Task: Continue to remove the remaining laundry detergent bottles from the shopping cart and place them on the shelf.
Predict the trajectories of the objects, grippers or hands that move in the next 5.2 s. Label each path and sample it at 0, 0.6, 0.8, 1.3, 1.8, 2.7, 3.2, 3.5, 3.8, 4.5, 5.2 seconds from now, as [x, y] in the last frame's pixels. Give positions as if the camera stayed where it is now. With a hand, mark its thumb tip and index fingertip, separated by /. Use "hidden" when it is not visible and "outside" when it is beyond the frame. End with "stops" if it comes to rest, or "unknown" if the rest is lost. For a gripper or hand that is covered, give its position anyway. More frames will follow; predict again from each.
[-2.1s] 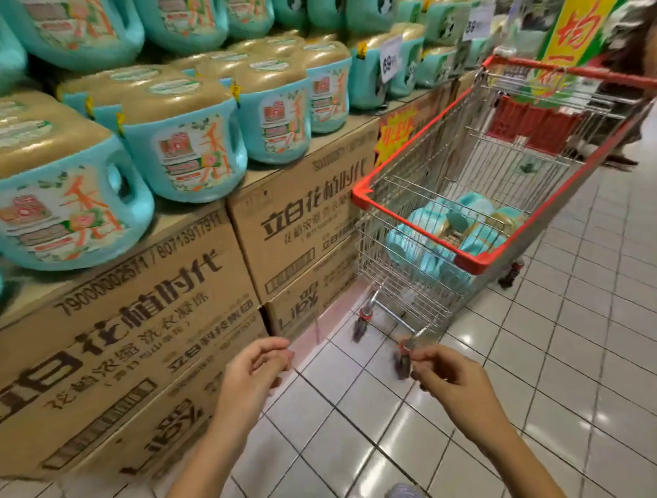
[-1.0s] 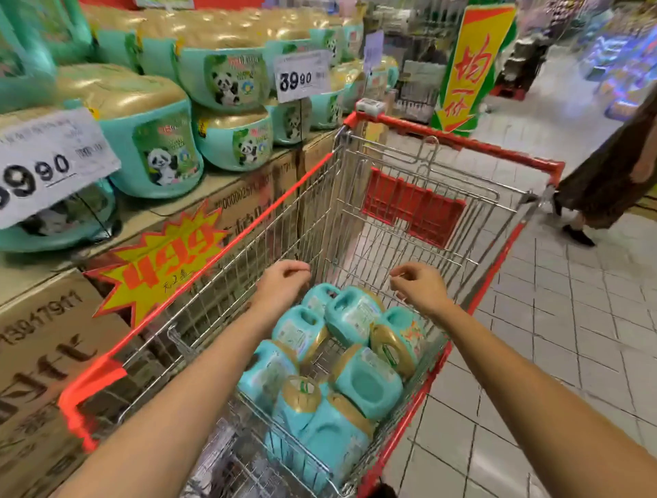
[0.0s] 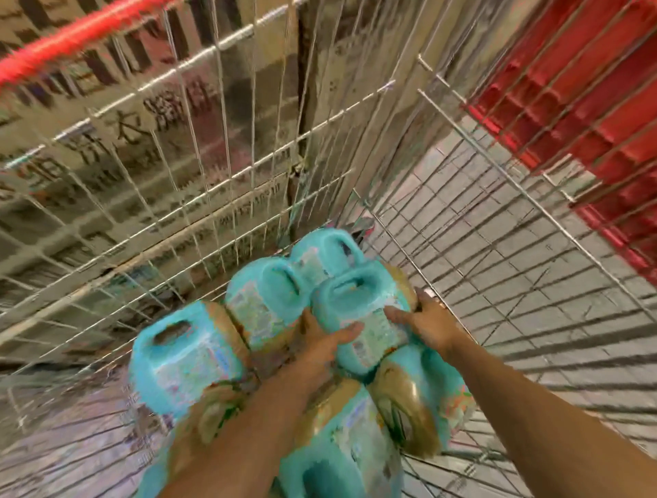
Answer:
teal detergent bottle with gold lid: [364, 313] [353, 258] [341, 282] hidden hidden hidden hidden hidden hidden hidden hidden
left hand: [367, 333]/[336, 307] [324, 275]/[288, 246] [274, 325]/[226, 260] unknown
right hand: [381, 312]/[396, 298] [412, 240]/[415, 223] [455, 289]/[451, 176] unknown

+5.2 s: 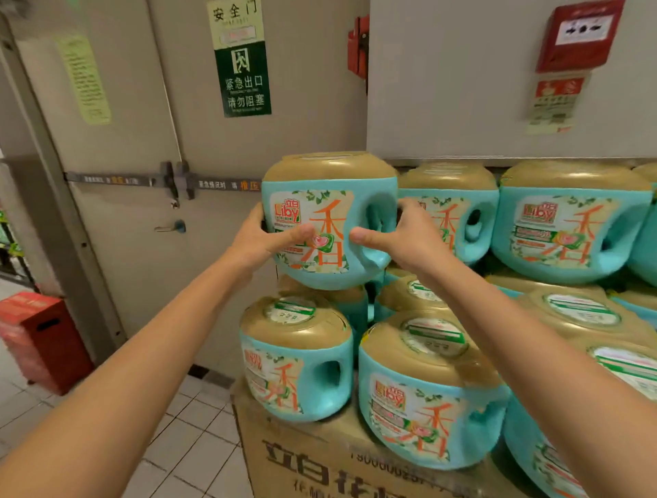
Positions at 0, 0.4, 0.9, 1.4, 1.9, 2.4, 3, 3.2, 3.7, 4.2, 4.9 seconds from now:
teal detergent bottle with gold lid: [330, 219] [324, 226] [318, 227] [320, 227] [318, 227] [313, 225] stops
left hand: [311, 229]/[295, 207] [302, 239]/[295, 220] [299, 239]/[289, 219] [300, 237]/[274, 218] [295, 232]/[264, 209] [374, 371]/[385, 344] unknown
right hand: [348, 229]/[373, 208] [334, 238]/[365, 218] [332, 239]/[355, 223] [332, 239]/[359, 223] [339, 233]/[369, 214] [561, 418]/[556, 402] unknown

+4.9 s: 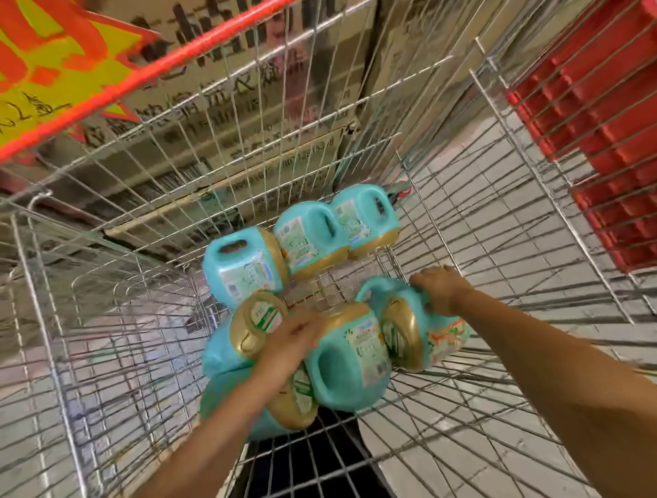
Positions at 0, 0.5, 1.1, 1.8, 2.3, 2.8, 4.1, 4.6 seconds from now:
teal detergent bottle with gold lid: [423, 329] [419, 328] [356, 328] [84, 452] hidden hidden hidden hidden
left hand: [318, 324]/[323, 339] [295, 338]/[301, 339] [207, 285]/[282, 288] outside unknown
right hand: [425, 305]/[412, 283] [436, 320]/[419, 306] [446, 392]/[443, 339] [95, 345]/[127, 394] unknown

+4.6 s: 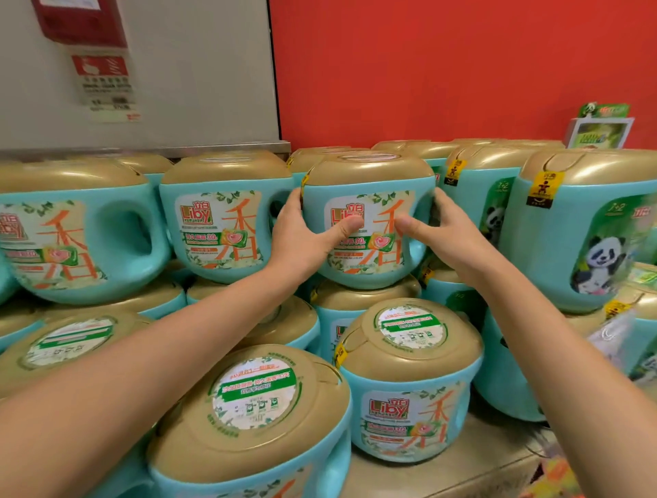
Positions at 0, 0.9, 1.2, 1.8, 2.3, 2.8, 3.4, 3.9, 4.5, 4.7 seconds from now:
left hand: [364, 218]/[316, 186] [366, 236]/[304, 200] [361, 235]/[299, 200] [333, 236]/[307, 203] outside unknown
right hand: [394, 217]/[405, 191] [396, 215]/[430, 183] [393, 216]/[427, 186] [424, 232]/[436, 209] outside unknown

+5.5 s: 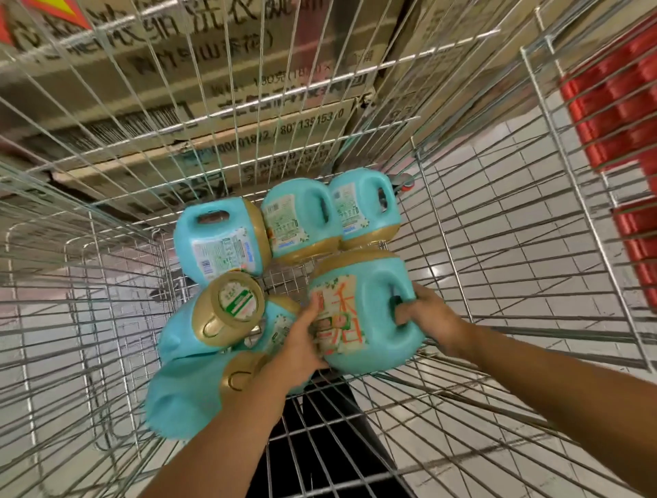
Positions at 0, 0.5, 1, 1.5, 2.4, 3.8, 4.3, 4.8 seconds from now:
teal detergent bottle with gold lid: [364, 311] [333, 226] hidden hidden hidden hidden hidden hidden
left hand: [320, 297]/[340, 305] [218, 194]/[253, 189] unknown
right hand: [395, 322]/[382, 301] [419, 220]/[400, 202] unknown

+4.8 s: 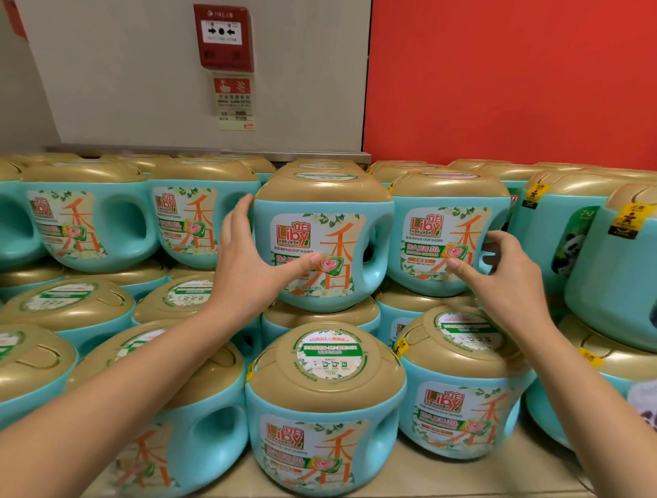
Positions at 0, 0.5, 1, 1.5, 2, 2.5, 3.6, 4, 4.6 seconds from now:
teal detergent bottle with gold lid: [447, 231] [438, 251] [438, 251] [438, 251] hidden hidden hidden hidden hidden
left hand: [320, 254]/[252, 196] [274, 436]/[282, 439] outside unknown
right hand: [447, 258]/[478, 234] outside unknown

